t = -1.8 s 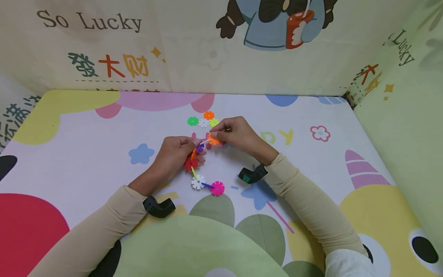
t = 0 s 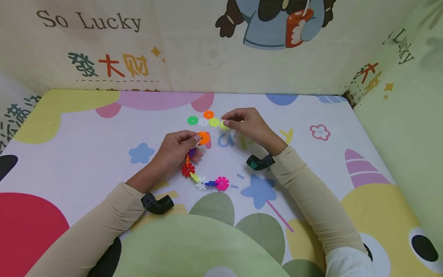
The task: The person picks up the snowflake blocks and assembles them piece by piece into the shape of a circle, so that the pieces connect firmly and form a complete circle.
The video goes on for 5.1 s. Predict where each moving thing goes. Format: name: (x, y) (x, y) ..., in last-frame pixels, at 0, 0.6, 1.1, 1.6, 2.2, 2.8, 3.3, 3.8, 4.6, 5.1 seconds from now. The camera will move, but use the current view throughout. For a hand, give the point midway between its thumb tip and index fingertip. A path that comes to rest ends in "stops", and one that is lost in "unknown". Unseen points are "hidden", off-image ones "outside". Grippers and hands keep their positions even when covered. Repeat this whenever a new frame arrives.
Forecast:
multicolored snowflake block chain: (188, 168) (190, 171) (190, 171) (190, 171) (191, 172) (196, 174) stops
yellow snowflake block: (224, 125) (224, 125) (223, 128) (223, 129) (225, 131) (221, 132) (219, 133) (217, 133) (214, 135) (212, 135)
right hand: (223, 121) (224, 123) (223, 127) (222, 128) (226, 129) (223, 130) (220, 132) (220, 132) (215, 135) (213, 137)

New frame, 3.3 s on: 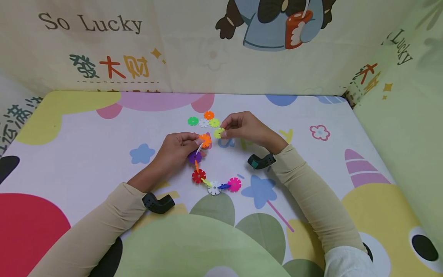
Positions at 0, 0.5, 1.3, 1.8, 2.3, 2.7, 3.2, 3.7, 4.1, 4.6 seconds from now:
multicolored snowflake block chain: (199, 175) (199, 175) (198, 176) (197, 176) (194, 175) (193, 176) (191, 176) (187, 175) (185, 173) (182, 176)
yellow snowflake block: (219, 133) (218, 133) (214, 136) (213, 136) (212, 137) (210, 138) (209, 139) stops
right hand: (220, 132) (220, 133) (216, 136) (214, 138) (214, 138) (213, 139) (211, 141) (210, 139) (208, 140) (208, 144)

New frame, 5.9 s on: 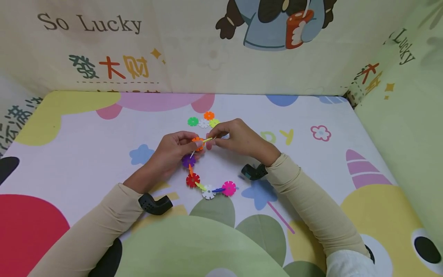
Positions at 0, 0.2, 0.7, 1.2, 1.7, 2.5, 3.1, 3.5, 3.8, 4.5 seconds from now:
multicolored snowflake block chain: (192, 179) (193, 181) (193, 186) (193, 188) (194, 190) (196, 191) (197, 191) (196, 189) stops
yellow snowflake block: (207, 140) (206, 142) (206, 146) (206, 149) (205, 148) (205, 149) (204, 149) (204, 147) stops
yellow snowflake block: (215, 123) (215, 123) (215, 123) (215, 123) (214, 123) (217, 123) (221, 127) (219, 128) (218, 130) (211, 134)
left hand: (199, 140) (198, 140) (202, 147) (204, 147) (203, 148) (203, 149) (203, 150) (201, 148) (201, 147) (201, 144)
right hand: (210, 141) (212, 139) (219, 129) (219, 120) (214, 121) (215, 123) (222, 124) (221, 125) (220, 129) (213, 131)

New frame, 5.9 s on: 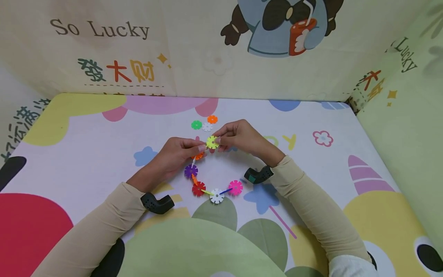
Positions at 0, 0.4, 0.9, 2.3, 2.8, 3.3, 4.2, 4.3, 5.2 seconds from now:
yellow snowflake block: (205, 148) (206, 149) (205, 149) (202, 154) stops
yellow snowflake block: (212, 142) (212, 143) (212, 144) (210, 147) (206, 148) stops
right hand: (214, 139) (214, 141) (214, 141) (211, 142) (214, 136) (218, 122) (211, 114) (211, 115) (214, 119)

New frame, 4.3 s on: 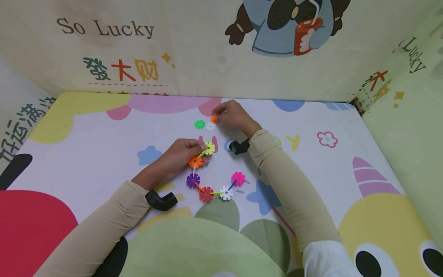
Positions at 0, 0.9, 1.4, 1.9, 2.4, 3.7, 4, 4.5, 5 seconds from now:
orange snowflake block: (215, 119) (219, 120) (221, 122) (223, 132) (226, 139) (220, 144) (219, 145) stops
right hand: (214, 115) (217, 119) (223, 120) (225, 131) (229, 139) (223, 146) (222, 146) (220, 148) (219, 148)

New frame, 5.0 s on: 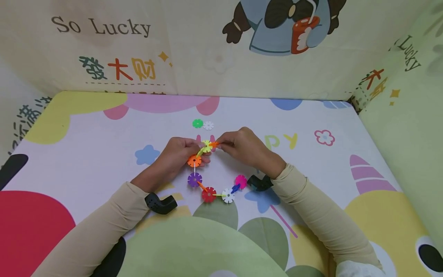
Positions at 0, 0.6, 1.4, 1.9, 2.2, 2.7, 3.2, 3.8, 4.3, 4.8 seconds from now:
yellow snowflake block: (201, 152) (201, 154) (201, 155) (200, 154) (199, 154) (199, 156) (195, 158) (194, 161) stops
yellow snowflake block: (207, 146) (207, 147) (206, 149) (205, 148) (205, 148) (205, 152) (200, 152) (199, 155) stops
orange snowflake block: (214, 144) (214, 145) (214, 146) (213, 145) (213, 145) (213, 148) (210, 148) (210, 148) (207, 148) (205, 146)
white snowflake block: (208, 125) (208, 125) (208, 125) (208, 125) (208, 125) (208, 125) (208, 125) (208, 125) (212, 124) (220, 129)
right hand: (216, 147) (216, 147) (217, 148) (226, 137) (220, 133) (214, 123) (207, 121) (208, 124) (212, 122) (220, 126)

